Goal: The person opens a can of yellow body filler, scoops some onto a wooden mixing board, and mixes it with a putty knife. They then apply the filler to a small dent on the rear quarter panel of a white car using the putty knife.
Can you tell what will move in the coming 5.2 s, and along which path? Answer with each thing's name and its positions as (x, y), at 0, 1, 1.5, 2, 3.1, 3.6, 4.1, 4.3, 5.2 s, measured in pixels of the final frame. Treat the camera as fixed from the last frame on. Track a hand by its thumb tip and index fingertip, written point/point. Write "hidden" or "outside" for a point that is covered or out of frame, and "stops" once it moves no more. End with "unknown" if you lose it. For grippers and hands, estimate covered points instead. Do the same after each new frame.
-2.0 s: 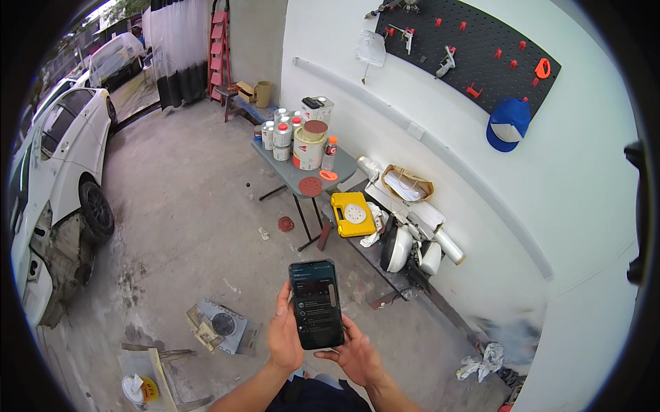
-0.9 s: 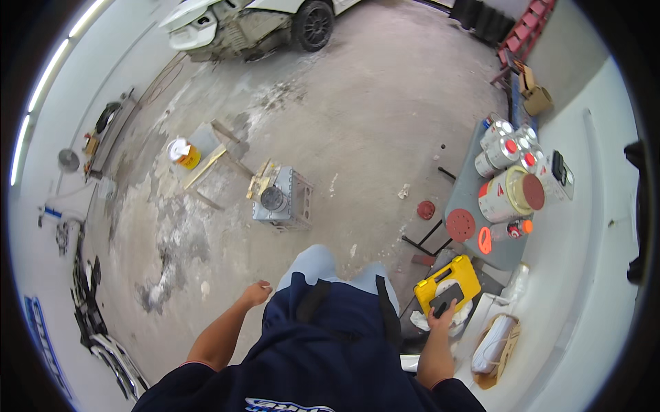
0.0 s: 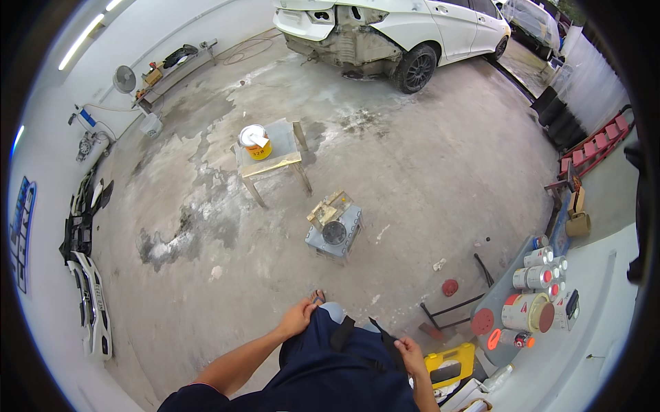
round black plastic lid: (334, 233) (334, 233) (334, 233) (335, 238) (335, 238) (311, 258) (325, 239) (318, 244) (318, 244)
small can of yellow body filler: (334, 235) (334, 235) (334, 235) (334, 235) (333, 233) (345, 232) (349, 222) stops
round metal can lid: hidden hidden hidden hidden (331, 232) (343, 232) (347, 222) stops
crumpled silver hardener tube: hidden hidden hidden hidden (333, 231) (344, 231) (348, 221) stops
left hand: (313, 307)/(309, 309) (320, 258)/(317, 255) (336, 239)/(326, 231) (331, 243)/(324, 238) (337, 228)/(326, 237) (312, 267)/(304, 260) (341, 231)/(327, 233) (357, 223)/(338, 223) (350, 218)/(337, 221)
right hand: (398, 341)/(395, 346) (417, 280)/(420, 279) (372, 209)/(372, 205) (352, 224)/(344, 221) (340, 241)/(330, 223) (355, 239)/(340, 219) (362, 223)/(341, 211) (353, 224)/(331, 220) (328, 210)/(317, 200)

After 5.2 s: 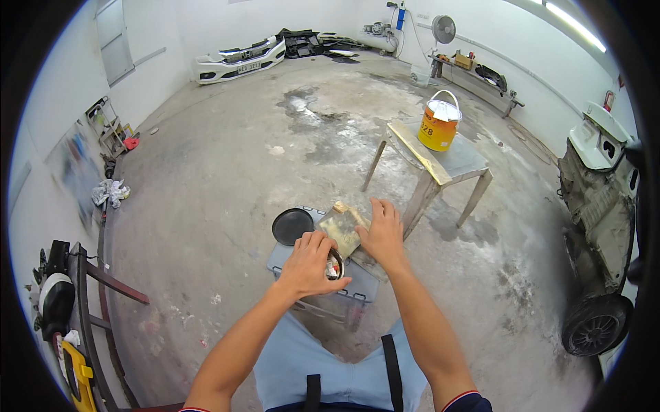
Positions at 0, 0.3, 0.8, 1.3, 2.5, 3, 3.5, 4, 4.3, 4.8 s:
small can of yellow body filler: (328, 268) (328, 274) (325, 277) (326, 279) (355, 260) (354, 258) (342, 272) (338, 272) (340, 267) (340, 263)
round metal can lid: (330, 266) (331, 269) (328, 274) (326, 280) (357, 259) (356, 256) (343, 269) (340, 268) (341, 263) (341, 261)
wide mixing board with wooden grip: (359, 243) (359, 243) (359, 243) (359, 243) (379, 224) (380, 216) (376, 244) (402, 249) (405, 271) (399, 282)
small putty knife: (343, 228) (343, 228) (343, 228) (343, 228) hidden hidden (343, 227) (377, 223) (378, 245) (377, 257)
left hand: (347, 278)/(334, 247) (345, 273)/(334, 251) (351, 270)/(334, 251) (354, 270)/(334, 251) (366, 283)/(353, 240) (364, 282)/(352, 239) (356, 288)/(345, 247) (354, 285)/(342, 248) (348, 267)/(339, 241) (352, 268)/(340, 241)
right hand: (357, 232)/(372, 205) (315, 309)/(351, 254) (305, 301)/(341, 250) (310, 299)/(335, 258) (369, 214)/(375, 207) (377, 212)/(370, 194) (358, 240)/(365, 203) (380, 230)/(406, 190) (383, 249)/(414, 207) (379, 261)/(412, 219)

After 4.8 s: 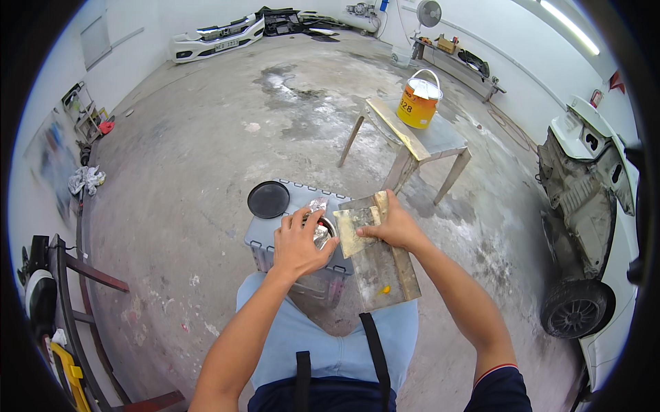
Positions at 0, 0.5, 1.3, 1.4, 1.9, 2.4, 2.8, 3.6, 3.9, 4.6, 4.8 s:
wide mixing board with wooden grip: (381, 254) (380, 251) (381, 255) (382, 252) (369, 266) (373, 231) (388, 216) (368, 262) (371, 257) (372, 264) (368, 265)
small putty knife: (358, 229) (356, 225) (356, 226) (354, 227) (355, 235) (345, 209) stops
left hand: (332, 241)/(319, 214) (338, 244)/(320, 215) (328, 229)/(322, 215) (327, 228)/(322, 216) (323, 224)/(321, 215) (322, 225)/(321, 216) (319, 224)/(322, 215) (324, 223)/(324, 216) (325, 223)/(324, 216) (336, 228)/(321, 212) (339, 230)/(320, 213)
right hand: (359, 234)/(392, 192) (359, 232)/(390, 187) (359, 233)/(389, 191) (358, 234)/(388, 191) (350, 242)/(372, 213) (354, 198)/(374, 172) (374, 190)/(392, 161) (367, 230)/(383, 212) (370, 222)/(386, 195) (367, 232)/(375, 215) (363, 234)/(368, 219)

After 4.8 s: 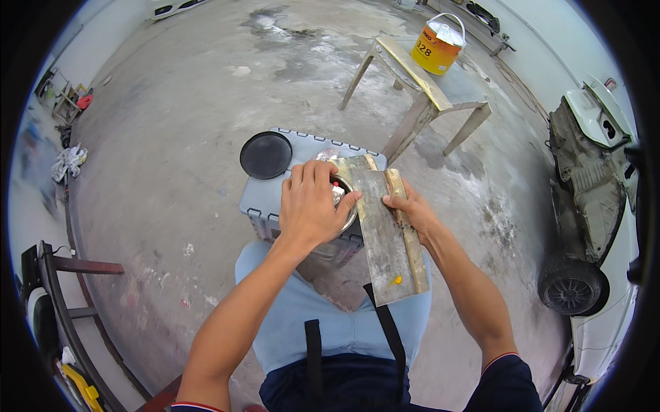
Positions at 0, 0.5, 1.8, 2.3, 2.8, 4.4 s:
wide mixing board with wooden grip: (390, 236) (386, 235) (364, 242) (365, 254) (360, 261) (376, 245)
left hand: (356, 195)/(332, 172) (357, 204)/(332, 172) (348, 185)/(330, 171) (330, 178)/(336, 170) (311, 182)/(323, 174) (365, 228)/(356, 175)
right hand: (383, 197)/(385, 176) (378, 196)/(381, 174) (377, 209)/(391, 186) (386, 226)/(418, 192) (378, 234)/(413, 221) (395, 231)/(424, 198)

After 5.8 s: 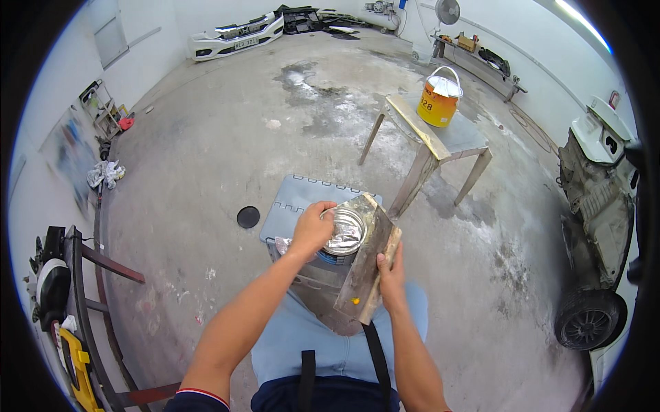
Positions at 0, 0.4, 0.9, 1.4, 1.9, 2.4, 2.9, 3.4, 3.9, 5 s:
small can of yellow body filler: (340, 239) (347, 241) (349, 242) (345, 238) (346, 238) (347, 234) (330, 231) (331, 228) (335, 226) (337, 226)
round metal can lid: (342, 231) (353, 235) (368, 235) (358, 233) (351, 236) (351, 235) (332, 223) (326, 219) (326, 219) (323, 199)
wide mixing board with wooden grip: (369, 266) (391, 282) (388, 249) (388, 242) (387, 239) (395, 231) (356, 276) (357, 271) (354, 263) (372, 260)
crumpled silver hardener tube: (343, 236) (343, 236) (354, 237) (352, 236) (353, 237) (353, 232) (344, 227) (335, 223) (335, 223) (329, 206)
left hand: (332, 208)/(334, 204) (354, 260)/(371, 224) (355, 251)/(366, 228) (353, 253)/(367, 224) (355, 251)/(366, 223) (356, 245)/(363, 217) (352, 214)/(335, 195) (337, 193)/(333, 189) (347, 205)/(336, 188) (341, 202)/(336, 184)
right hand: (379, 253)/(400, 240) (404, 263)/(421, 251) (404, 238)/(390, 234) (398, 237)/(386, 238) (399, 235)/(387, 234) (405, 236)/(391, 226) (376, 267)/(384, 256) (377, 258)/(386, 251) (368, 253)/(377, 249) (389, 251)/(373, 248)

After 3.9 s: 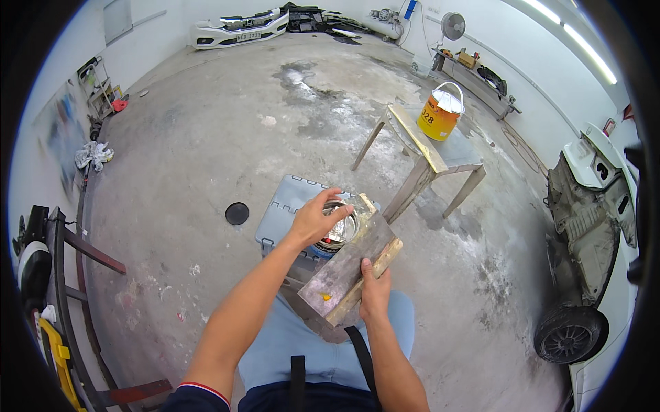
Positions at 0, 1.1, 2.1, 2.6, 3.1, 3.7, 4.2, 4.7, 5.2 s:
round metal can lid: (337, 224) (338, 203) (283, 195) (285, 187) (294, 178) stops
wide mixing board with wooden grip: (350, 269) (368, 267) (435, 273) (401, 206) (417, 207) (372, 184) (257, 164) (275, 166) (285, 171)
small putty knife: (361, 206) (361, 206) (361, 206) (361, 206) (361, 206) (361, 207) (361, 208) (400, 179) (360, 224)
crumpled silver hardener tube: (337, 230) (333, 209) (282, 208) (278, 199) (256, 200) (283, 232) stops
left hand: (350, 210)/(337, 192) (346, 207)/(339, 188) (286, 180)/(300, 186) (275, 189)/(273, 187) (248, 202)/(246, 192) (286, 237)/(270, 221) (239, 183)/(254, 176) (265, 175)/(283, 173) (295, 175)/(303, 175)
right hand: (365, 260)/(372, 256) (386, 258)/(370, 254) (458, 246)/(439, 245) (429, 181)/(409, 179) (442, 192)/(428, 191) (411, 190)/(402, 185) (367, 209)/(385, 197) (397, 183)/(400, 176) (367, 218)/(366, 209)

